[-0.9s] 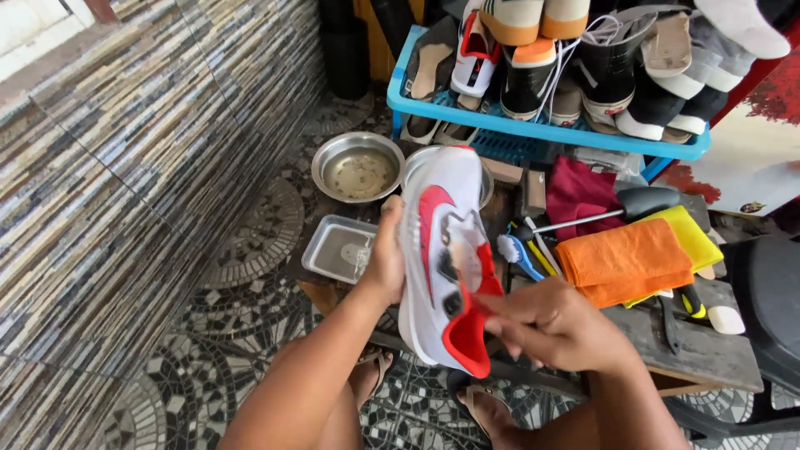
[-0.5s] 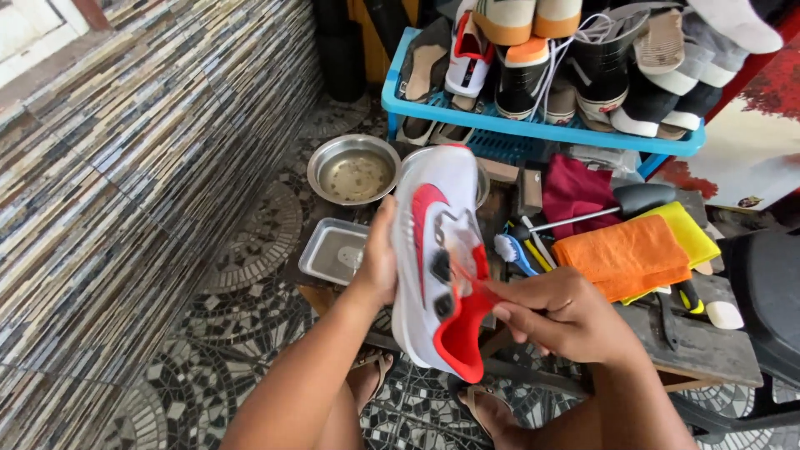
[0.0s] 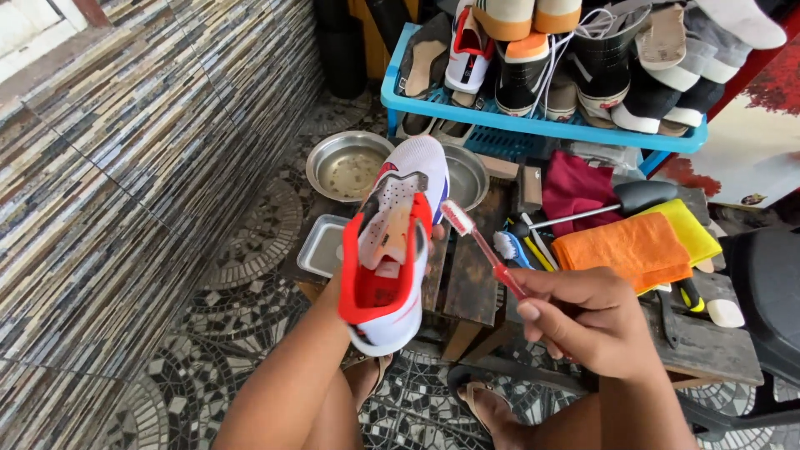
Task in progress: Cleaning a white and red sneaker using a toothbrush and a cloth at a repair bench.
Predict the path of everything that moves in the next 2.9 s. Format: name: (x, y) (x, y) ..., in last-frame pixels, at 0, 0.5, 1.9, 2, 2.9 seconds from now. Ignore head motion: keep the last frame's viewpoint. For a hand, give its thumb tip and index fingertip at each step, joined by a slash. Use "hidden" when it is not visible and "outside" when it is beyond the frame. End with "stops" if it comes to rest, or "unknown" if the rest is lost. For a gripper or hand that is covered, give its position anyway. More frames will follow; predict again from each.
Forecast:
white and red sneaker: (394, 244) (402, 248) (418, 231) (415, 235) (384, 217)
red toothbrush: (490, 256) (465, 266) (478, 235) (466, 239) (548, 206)
left hand: (376, 202)/(435, 220) (366, 189)/(424, 195) (358, 245)/(390, 194) (359, 261)/(380, 195) (285, 191)/(353, 143)
right hand: (528, 308)/(509, 280) (497, 323)/(478, 292) (514, 262)/(504, 240) (506, 259)/(492, 243) (580, 232)/(568, 220)

